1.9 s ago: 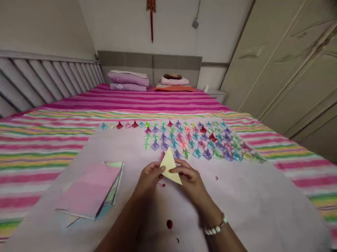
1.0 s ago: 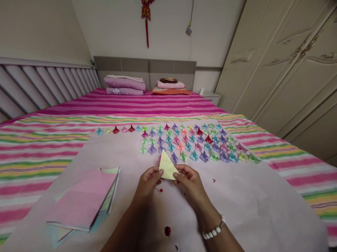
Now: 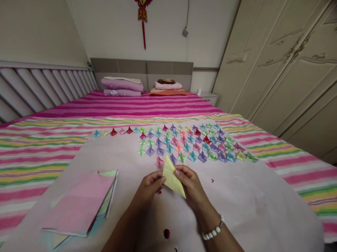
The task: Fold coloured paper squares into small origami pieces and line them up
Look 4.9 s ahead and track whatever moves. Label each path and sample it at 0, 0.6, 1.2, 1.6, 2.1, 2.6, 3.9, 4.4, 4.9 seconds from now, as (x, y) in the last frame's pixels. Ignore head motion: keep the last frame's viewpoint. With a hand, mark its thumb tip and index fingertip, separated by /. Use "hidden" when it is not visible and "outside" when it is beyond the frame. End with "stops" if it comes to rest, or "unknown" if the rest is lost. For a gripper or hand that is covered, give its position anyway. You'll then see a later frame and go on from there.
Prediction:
pale yellow origami paper: (172, 177) (173, 180) (174, 180) (173, 177) (169, 181) (169, 186) (165, 168) (161, 178) (163, 172)
left hand: (166, 177)/(169, 176) (168, 179)/(170, 177) (168, 179)/(171, 177) (166, 176)/(167, 171) (174, 186)/(165, 165) (165, 186)/(165, 167) (165, 175)/(166, 178) (159, 172)/(161, 176) (165, 176)/(163, 180)
right hand: (175, 171)/(172, 169) (176, 169)/(171, 173) (174, 172)/(171, 172) (170, 176)/(170, 175) (171, 176)/(170, 178) (174, 181)/(167, 176) (166, 181)/(170, 185) (161, 190)/(167, 195) (165, 181)/(171, 187)

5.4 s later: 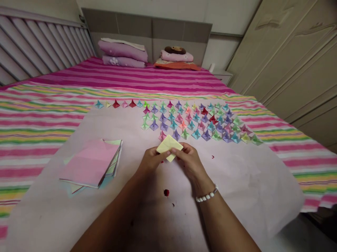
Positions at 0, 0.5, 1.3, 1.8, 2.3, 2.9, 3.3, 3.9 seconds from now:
pale yellow origami paper: (170, 147) (172, 147) (174, 152) (168, 145) stops
left hand: (172, 151)/(170, 153) (169, 148)/(169, 147) (176, 154)/(176, 150) (170, 148)/(169, 145) stops
right hand: (173, 149)/(174, 148) (173, 147)/(177, 154) (182, 140)/(180, 145) (174, 150)/(177, 145) (174, 149)/(177, 144) (175, 149)/(179, 138) (175, 149)/(177, 145) (176, 147)/(178, 147)

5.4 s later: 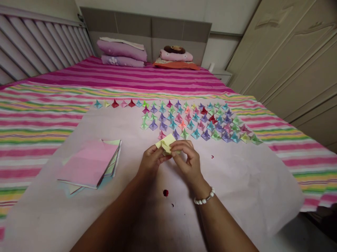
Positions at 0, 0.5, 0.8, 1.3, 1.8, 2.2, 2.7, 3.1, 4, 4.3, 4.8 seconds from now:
pale yellow origami paper: (166, 143) (170, 145) (170, 146) (170, 144) (172, 146) (174, 146) (175, 149) (174, 149) (174, 144) stops
left hand: (166, 145)/(168, 144) (167, 146)/(169, 143) (168, 147)/(170, 144) (166, 145)/(169, 142) (173, 150)/(161, 133) (173, 153)/(171, 148) (171, 149)/(172, 153) (173, 153)/(171, 145) (169, 151)/(168, 143) (167, 151)/(168, 145) (165, 152)/(169, 148)
right hand: (173, 152)/(171, 153) (170, 151)/(174, 147) (169, 152)/(172, 143) (176, 149)/(175, 143) (178, 145)/(179, 145) (178, 145)/(180, 138) (178, 145)/(180, 138) (177, 145)/(178, 139) (175, 147)/(178, 138) (175, 147)/(178, 139) (172, 150)/(177, 137)

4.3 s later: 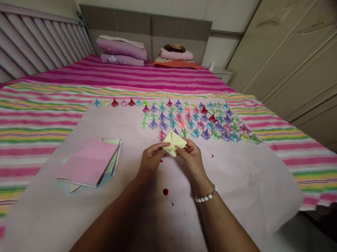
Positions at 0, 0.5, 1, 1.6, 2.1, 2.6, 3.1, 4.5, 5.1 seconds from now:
pale yellow origami paper: (174, 143) (174, 143) (172, 143) (173, 145) (174, 147) (172, 149) (172, 150) (170, 148) (169, 144)
left hand: (167, 150)/(168, 144) (165, 151)/(169, 147) (171, 148)/(163, 142) (171, 151)/(171, 141) (171, 150)/(173, 145) (171, 150)/(173, 143) (174, 152)/(170, 142) (173, 151)/(170, 153) (169, 146)/(165, 151)
right hand: (175, 146)/(178, 138) (172, 149)/(177, 137) (172, 148)/(177, 138) (172, 150)/(175, 145) (173, 149)/(177, 135) (174, 147)/(177, 146) (175, 146)/(177, 146) (174, 147)/(175, 149) (173, 148)/(174, 149)

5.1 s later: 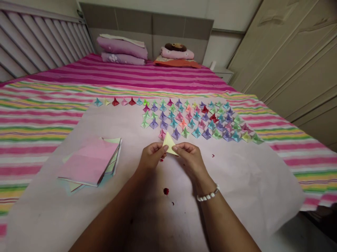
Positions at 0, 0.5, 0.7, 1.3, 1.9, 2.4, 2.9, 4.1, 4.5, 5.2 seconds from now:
pale yellow origami paper: (169, 143) (165, 141) (170, 145) (174, 148) (170, 146) (173, 152) (175, 149) (168, 145) (166, 148) (165, 154)
left hand: (169, 146)/(166, 150) (164, 142)/(162, 148) (167, 144)/(167, 148) (170, 147)/(170, 150) (173, 151)/(167, 144) (170, 150)/(165, 146) (168, 155)/(176, 147) (169, 146)/(161, 134) (169, 146)/(166, 152) (166, 144)/(169, 150)
right hand: (173, 147)/(174, 149) (173, 146)/(179, 157) (182, 139)/(176, 150) (173, 148)/(174, 148) (171, 150)/(171, 151) (175, 149)/(174, 146) (177, 147)/(176, 143) (171, 147)/(174, 148) (168, 149)/(170, 155) (164, 155)/(170, 159)

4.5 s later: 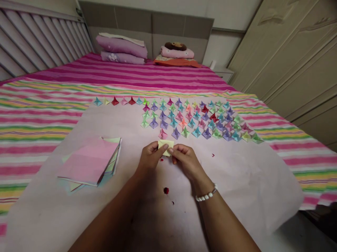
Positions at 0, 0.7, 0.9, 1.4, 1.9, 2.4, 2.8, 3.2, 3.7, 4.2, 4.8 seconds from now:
pale yellow origami paper: (166, 147) (165, 153) (166, 156) (171, 145) (169, 147) (170, 149) (169, 149) (169, 147) (170, 147) (170, 143) (172, 149)
left hand: (169, 145)/(166, 151) (166, 143)/(170, 150) (167, 144)/(172, 147) (170, 145)/(162, 144) (170, 147)/(167, 147) (168, 147)/(169, 145) (166, 149)/(168, 148) (170, 149)/(168, 148) (170, 148)/(168, 149) (172, 147)/(171, 147) (171, 151)/(166, 159)
right hand: (169, 149)/(170, 154) (165, 154)/(170, 158) (169, 150)/(172, 155) (176, 143)/(177, 142) (172, 149)/(175, 143) (173, 149)/(174, 145) (174, 151)/(173, 148) (175, 150)/(172, 148) (172, 150)/(175, 135) (176, 144)/(182, 131) (174, 151)/(172, 142)

